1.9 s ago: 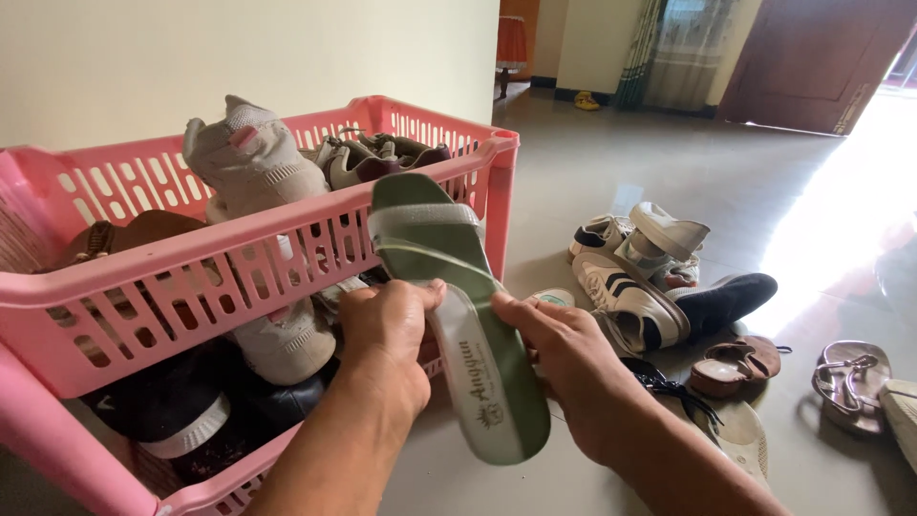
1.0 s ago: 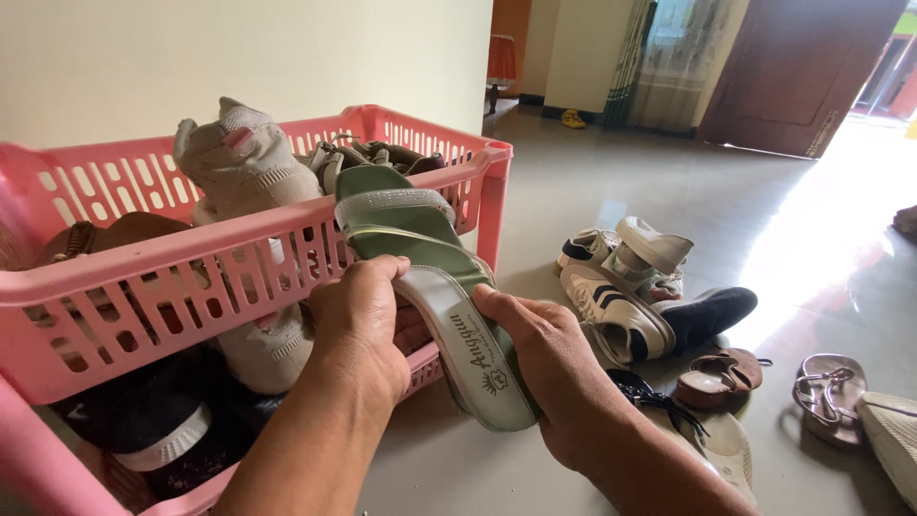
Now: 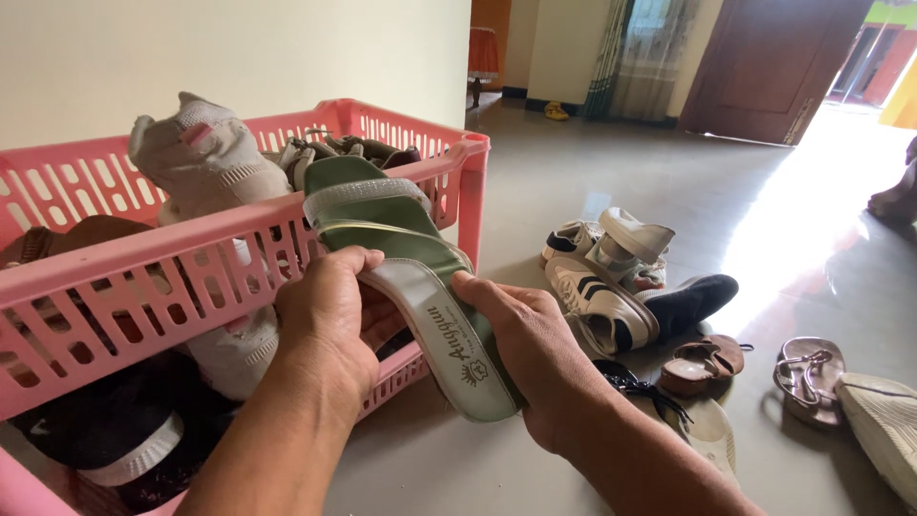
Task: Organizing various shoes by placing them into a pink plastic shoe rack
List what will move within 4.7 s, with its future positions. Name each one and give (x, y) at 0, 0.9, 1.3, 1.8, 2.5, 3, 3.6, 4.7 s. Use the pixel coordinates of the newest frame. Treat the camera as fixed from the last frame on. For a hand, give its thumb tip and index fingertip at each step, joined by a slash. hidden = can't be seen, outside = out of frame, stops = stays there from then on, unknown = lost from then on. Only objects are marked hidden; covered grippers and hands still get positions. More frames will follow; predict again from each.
green heeled sandal: (413, 287) (425, 278) (423, 281) (423, 293) (408, 276) (414, 258) (369, 263) (387, 250)
left hand: (374, 254)/(371, 254) (447, 262)/(457, 270) (444, 276)/(447, 285) (448, 287)/(453, 287) (432, 278)/(452, 276) (439, 247)/(460, 263) (386, 243)/(391, 245) (430, 259)/(420, 265)
right hand: (461, 275)/(437, 314) (481, 262)/(446, 301) (469, 278)/(462, 293) (471, 269)/(470, 304) (469, 267)/(473, 289) (466, 254)/(478, 275) (401, 288)/(403, 321) (445, 262)/(411, 303)

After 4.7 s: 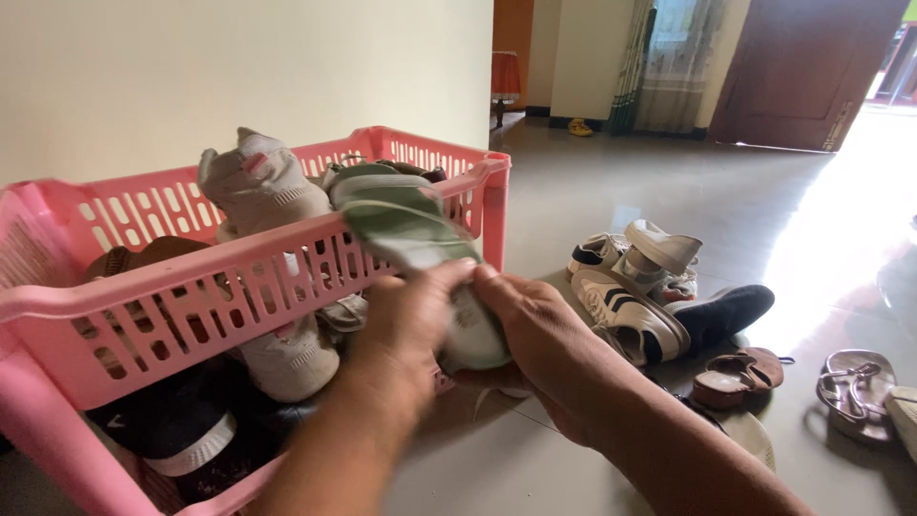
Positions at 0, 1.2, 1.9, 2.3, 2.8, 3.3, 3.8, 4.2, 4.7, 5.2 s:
green heeled sandal: (423, 262) (449, 253) (228, 157) (87, 183) (123, 213) (154, 233) (161, 243) (182, 236) (189, 246) (198, 242)
left hand: (462, 269)/(452, 276) (464, 237)/(467, 255) (224, 152)/(222, 153) (83, 124)/(90, 127) (99, 185)/(106, 193) (121, 213)/(124, 215) (131, 225)/(127, 220) (146, 217)/(121, 213) (159, 230)/(120, 231) (158, 222)/(119, 221)
right hand: (476, 271)/(445, 310) (505, 242)/(467, 283) (360, 211)/(319, 223) (149, 249)/(168, 217) (122, 311)/(159, 235) (170, 391)/(148, 255) (198, 375)/(144, 250) (200, 373)/(157, 256) (194, 388)/(166, 269) (183, 416)/(179, 268)

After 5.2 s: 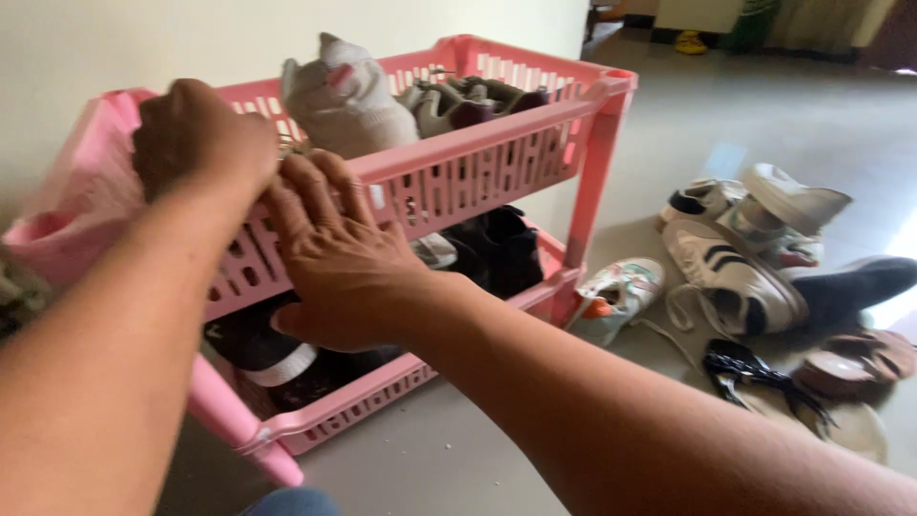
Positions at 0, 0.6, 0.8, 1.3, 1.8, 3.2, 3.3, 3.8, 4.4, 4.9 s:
green heeled sandal: (287, 148) (295, 171) hidden hidden hidden hidden hidden hidden hidden hidden
black braided-strap sandal: (767, 401) (767, 401) (767, 401) (786, 403) (643, 414) (624, 427) (622, 426) (632, 443) stops
left hand: (246, 124)/(209, 121) (574, 243)/(537, 174) (687, 384)/(665, 317) (638, 441)/(627, 438) (641, 444)/(646, 443) (621, 448)/(609, 437) (626, 455)/(617, 452) (647, 454)/(634, 443) (676, 500)/(650, 452) (684, 491)/(643, 441)
right hand: (280, 325)/(272, 172) (538, 343)/(532, 251) (694, 396)/(695, 313) (782, 469)/(766, 418) (633, 495)/(642, 434) (623, 484)/(628, 433) (622, 488)/(629, 433) (648, 484)/(644, 437) (750, 484)/(777, 426) outside/(693, 423)

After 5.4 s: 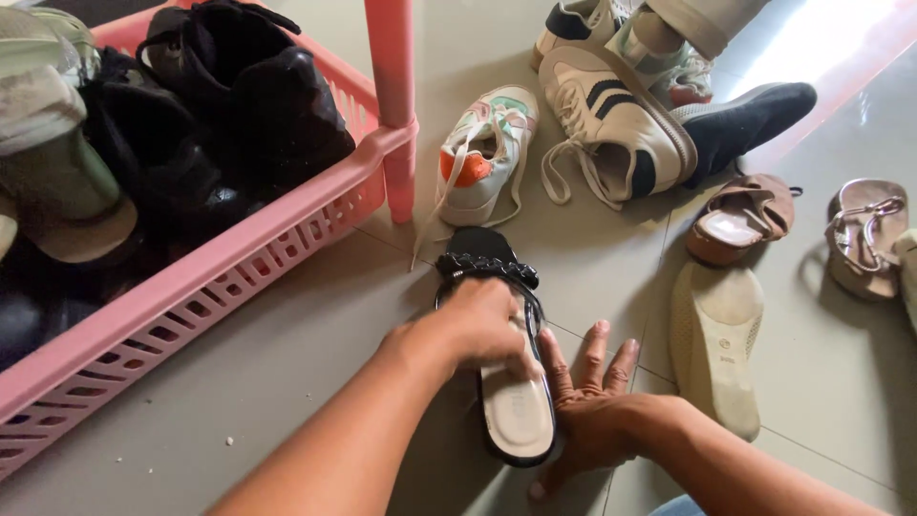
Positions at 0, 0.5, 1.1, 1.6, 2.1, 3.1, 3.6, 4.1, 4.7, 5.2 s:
black braided-strap sandal: (502, 351) (497, 359) (503, 424) (469, 465) (462, 483) (573, 429) stops
white pastel sneaker with orange heel: (487, 155) (496, 146) (464, 187) (458, 253) (452, 298) (342, 460) (357, 419) hidden hidden hidden
left hand: (535, 378)/(511, 334) (475, 197)/(472, 154) (468, 240)/(489, 232) (471, 312)/(485, 303) (451, 350)/(465, 340) (365, 412)/(377, 403) (377, 372)/(382, 352) (398, 227)/(404, 213) (354, 100)/(387, 130) unknown
right hand: (539, 505)/(545, 342) (538, 506)/(552, 339) (541, 471)/(531, 376) (552, 475)/(556, 333) (486, 482)/(505, 392) (395, 464)/(421, 402) (447, 394)/(453, 401) (548, 311)/(531, 306) (657, 214)/(652, 247) unknown

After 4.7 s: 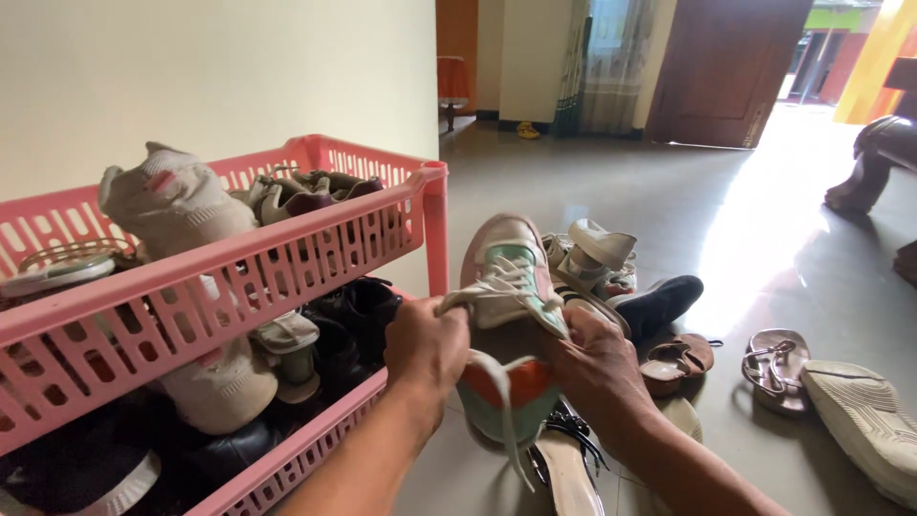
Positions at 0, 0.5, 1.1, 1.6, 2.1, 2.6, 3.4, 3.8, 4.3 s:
white pastel sneaker with orange heel: (509, 327) (473, 264) (495, 239) (489, 242) (486, 260) (481, 258) (487, 268) (483, 268) (470, 263)
left hand: (457, 311)/(462, 318) (432, 252)/(448, 241) (534, 248)/(498, 269) (501, 239)/(505, 244) (509, 237)/(504, 255) (478, 259)/(470, 252) (489, 247)/(488, 252) (497, 248)/(487, 251) (470, 248)/(453, 245)
right hand: (544, 333)/(555, 347) (533, 270)/(514, 286) (542, 245)/(527, 242) (565, 227)/(537, 250) (550, 249)/(518, 260) (558, 250)/(527, 261) (559, 245)/(534, 270) (553, 244)/(522, 270) (550, 249)/(523, 266)

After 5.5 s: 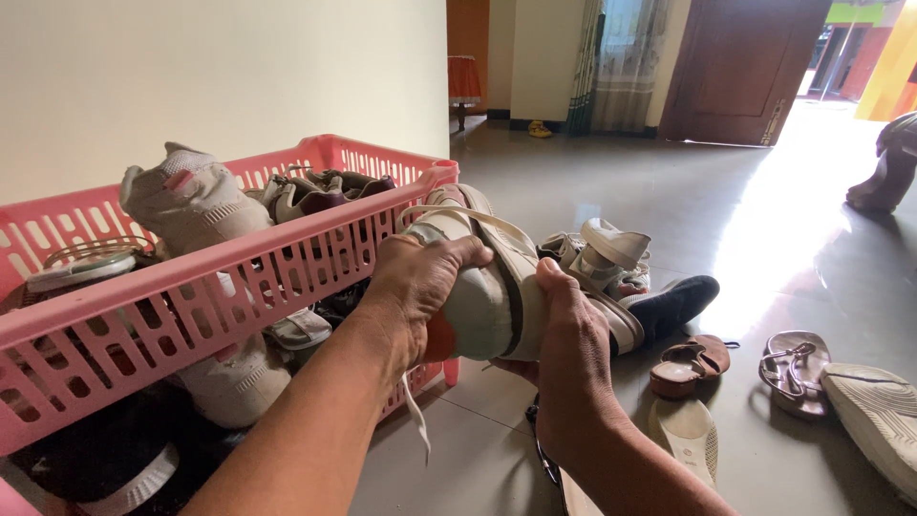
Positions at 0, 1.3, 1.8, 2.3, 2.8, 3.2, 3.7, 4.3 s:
white pastel sneaker with orange heel: (476, 275) (470, 286) (471, 282) (476, 282) (494, 296) stops
left hand: (489, 247)/(478, 254) (464, 269)/(456, 267) (464, 239)/(457, 251) (471, 244)/(469, 242) (510, 265)/(492, 271) (471, 275)/(463, 290) (480, 284)/(483, 294) (508, 261)/(487, 267)
right hand: (550, 258)/(520, 275) (542, 276)/(509, 289) (549, 267)/(515, 281) (557, 260)/(523, 280) (561, 263)/(523, 288) (553, 274)/(514, 300) (562, 274)/(524, 288) (524, 256)/(512, 290)

